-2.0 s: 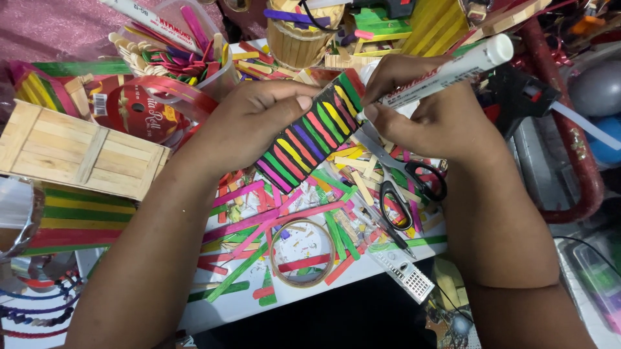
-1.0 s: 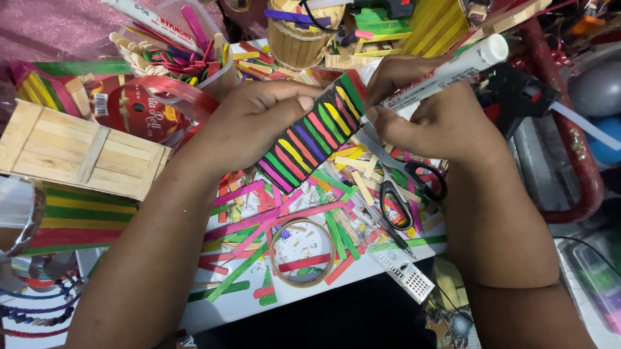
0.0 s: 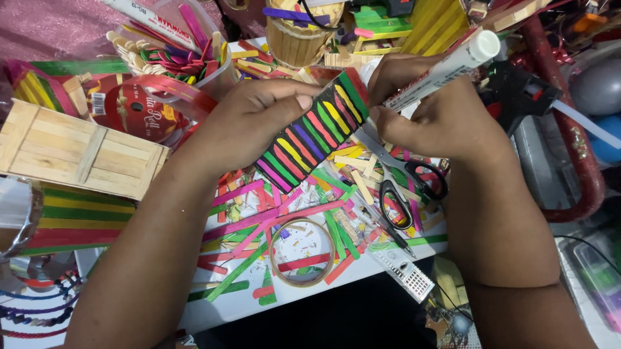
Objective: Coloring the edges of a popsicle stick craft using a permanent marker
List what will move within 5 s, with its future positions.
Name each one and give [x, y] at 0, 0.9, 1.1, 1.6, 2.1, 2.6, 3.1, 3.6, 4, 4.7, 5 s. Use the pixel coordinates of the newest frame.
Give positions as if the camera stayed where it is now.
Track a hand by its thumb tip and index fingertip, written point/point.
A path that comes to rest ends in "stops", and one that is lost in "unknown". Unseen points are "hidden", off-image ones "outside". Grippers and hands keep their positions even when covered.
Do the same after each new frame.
white Snowman permanent marker: [437, 78] [443, 75] [441, 78] [433, 81] [435, 78] [451, 67] [438, 74] [447, 71] stops
right hand: [376, 108]/[377, 111] [364, 99]/[363, 100] [361, 98]/[360, 94] [356, 91]/[352, 79] [361, 84]/[352, 74] [371, 87]/[369, 90] [374, 108]/[376, 109] [370, 78]/[369, 72] [369, 75]/[371, 68] [369, 77]/[364, 75] [367, 76]/[368, 68]

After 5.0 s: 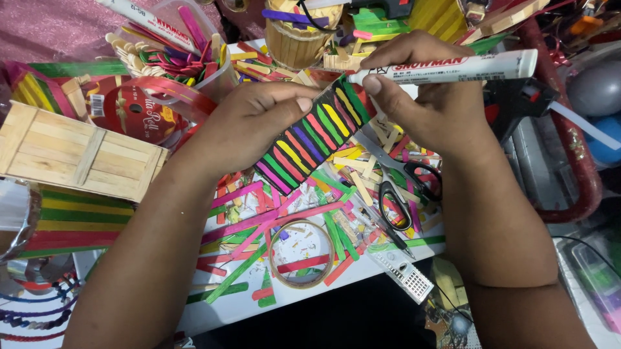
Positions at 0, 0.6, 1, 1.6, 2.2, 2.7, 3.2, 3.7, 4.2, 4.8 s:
left hand: [306, 101]/[330, 102] [306, 102]/[330, 102] [306, 103]/[330, 101] [306, 101]/[330, 100] [306, 101]/[329, 102] [304, 96]/[329, 104] [301, 89]/[329, 100] [306, 100]/[331, 102] stops

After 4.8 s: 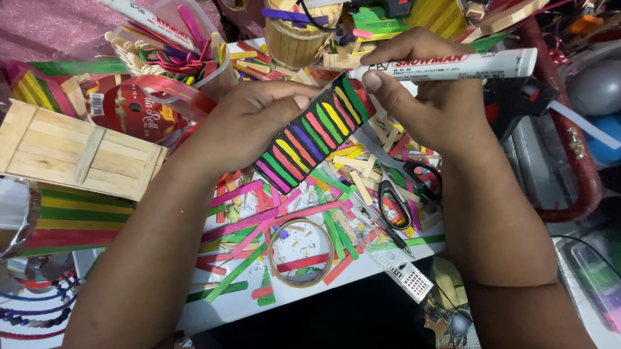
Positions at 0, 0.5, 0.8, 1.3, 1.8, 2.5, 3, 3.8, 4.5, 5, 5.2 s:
right hand: [367, 75]/[367, 68] [369, 73]/[368, 69] [366, 75]/[366, 69] [371, 72]/[370, 66] [371, 73]/[370, 69] [369, 76]/[370, 70] [376, 82]/[375, 83] [381, 96]/[379, 99] [379, 101]/[380, 104] [374, 105]/[378, 109] [374, 107]/[378, 110]

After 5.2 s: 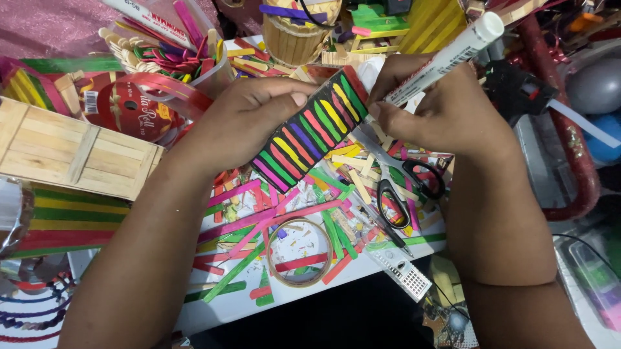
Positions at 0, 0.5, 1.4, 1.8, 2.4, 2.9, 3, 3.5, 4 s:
right hand: [374, 104]/[378, 108] [383, 98]/[382, 99] [377, 100]/[381, 102] [378, 103]/[380, 105] [372, 97]/[374, 101] [368, 87]/[368, 90] [369, 88]/[367, 87] [366, 87]/[363, 74] [371, 79]/[366, 65]

